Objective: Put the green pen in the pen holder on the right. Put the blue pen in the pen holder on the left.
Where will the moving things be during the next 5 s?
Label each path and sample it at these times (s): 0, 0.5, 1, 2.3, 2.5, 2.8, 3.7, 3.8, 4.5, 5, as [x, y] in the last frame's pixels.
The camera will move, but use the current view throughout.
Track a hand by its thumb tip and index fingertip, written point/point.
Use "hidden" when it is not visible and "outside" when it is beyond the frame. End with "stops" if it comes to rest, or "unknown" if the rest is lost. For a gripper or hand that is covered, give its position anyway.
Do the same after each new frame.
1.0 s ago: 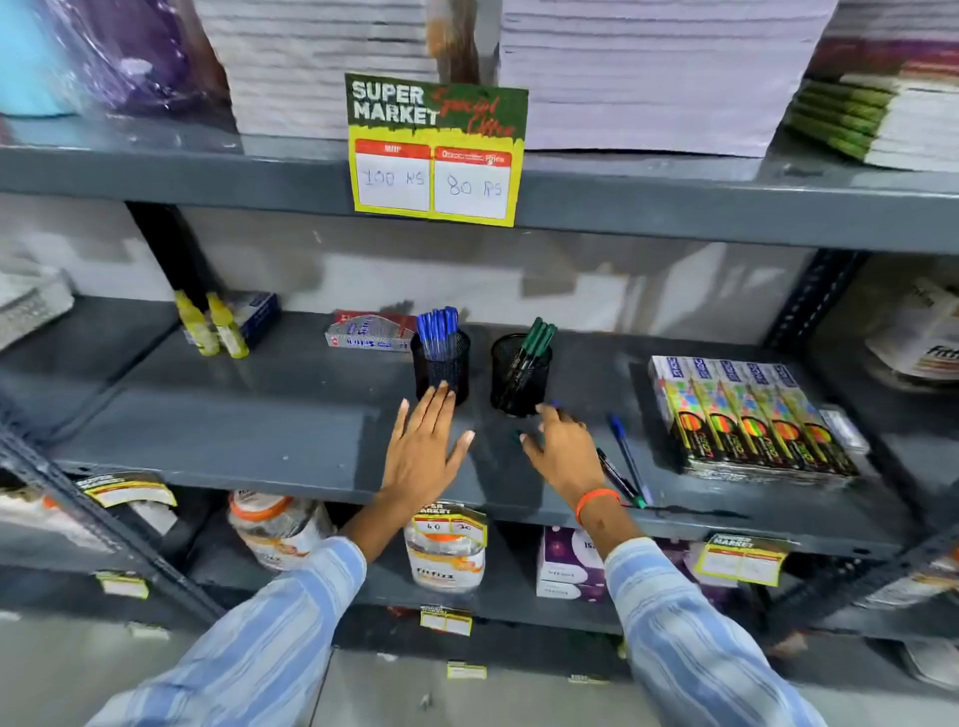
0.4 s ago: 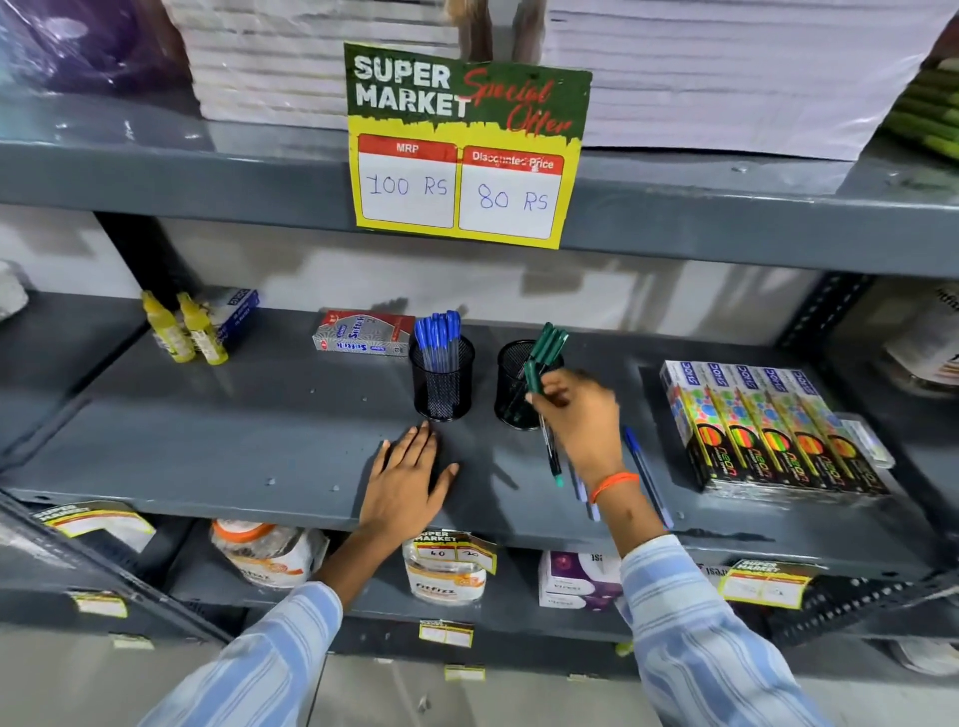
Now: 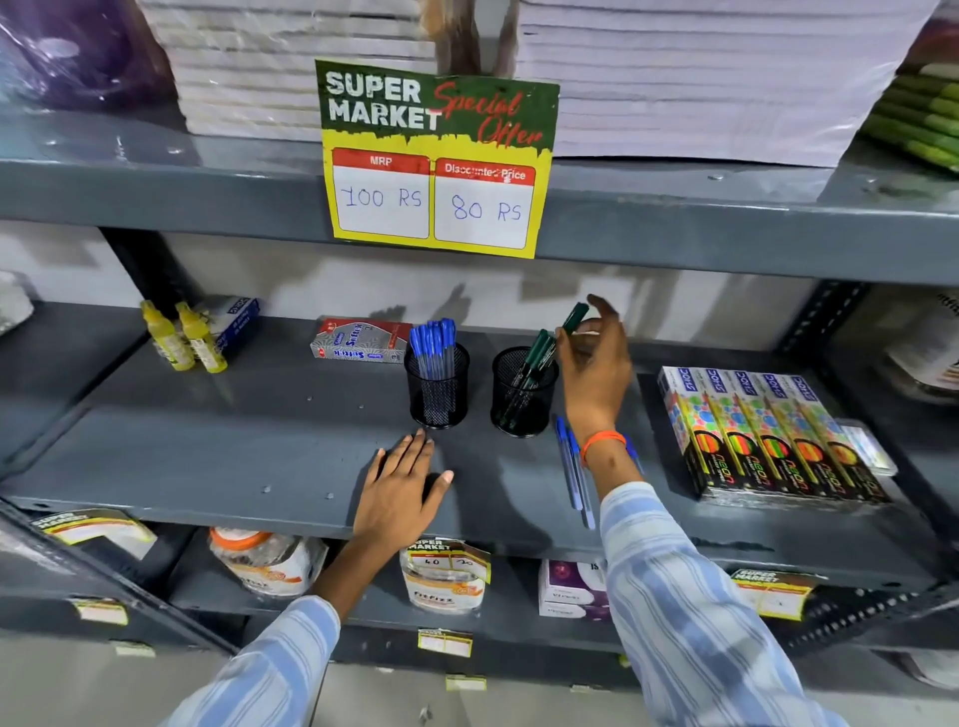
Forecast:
green pen: hidden hidden [612, 485] [532, 358] hidden hidden hidden hidden hidden hidden
blue pen: [581, 477] [581, 477] [581, 477] [581, 477] [581, 477] [577, 477] [481, 349] [461, 317] [439, 350] hidden
right hand: [563, 333]/[587, 302] [564, 369]/[574, 353] [601, 481]/[616, 475] [530, 355]/[548, 326] [560, 399]/[571, 402] [559, 460]/[576, 466] [481, 339]/[487, 343] [467, 317]/[470, 319] [450, 359]/[453, 359] [540, 412]/[550, 399]

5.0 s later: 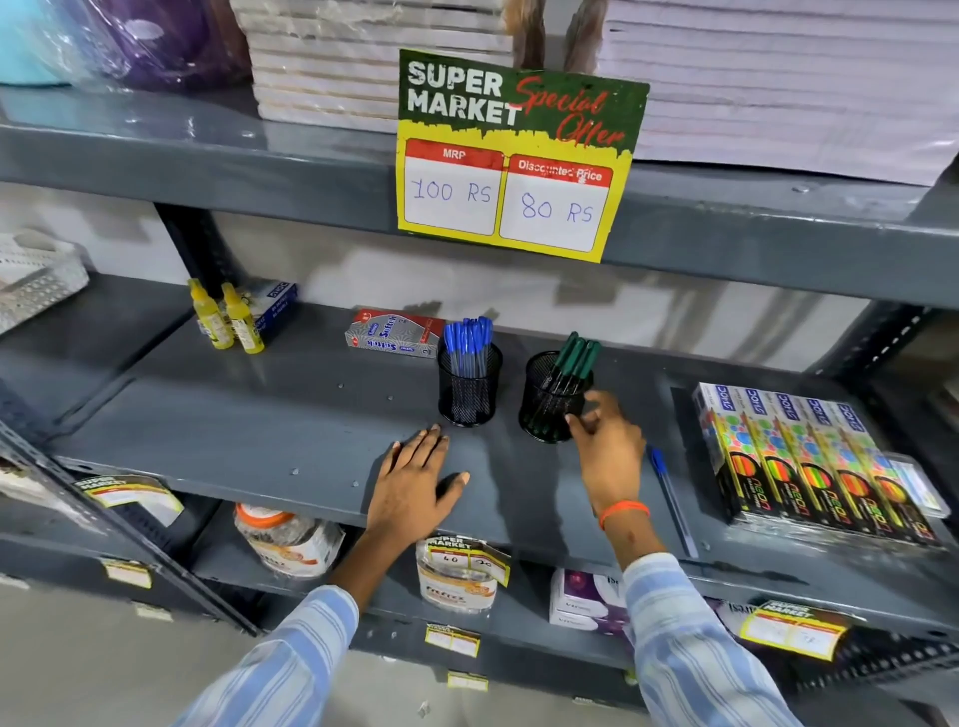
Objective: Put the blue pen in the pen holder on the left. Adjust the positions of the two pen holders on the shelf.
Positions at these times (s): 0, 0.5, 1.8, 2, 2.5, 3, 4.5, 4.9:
blue pen: [594, 469] [590, 473] [477, 351] hidden hidden hidden hidden hidden
blue pen: [671, 501] [671, 501] [671, 501] [671, 501] [669, 484] [533, 429] hidden hidden
left hand: [462, 470]/[444, 430] [461, 470]/[443, 431] [463, 470]/[444, 430] [460, 469]/[443, 431] [462, 471]/[443, 432] [462, 472]/[443, 433] [463, 466]/[445, 432] [483, 419]/[425, 378]
right hand: [571, 418]/[581, 405] [582, 468]/[590, 481] [480, 356]/[486, 357] [509, 375]/[513, 379] [649, 474]/[669, 474] [517, 407]/[524, 408] [537, 403]/[544, 409] [527, 427]/[584, 400]

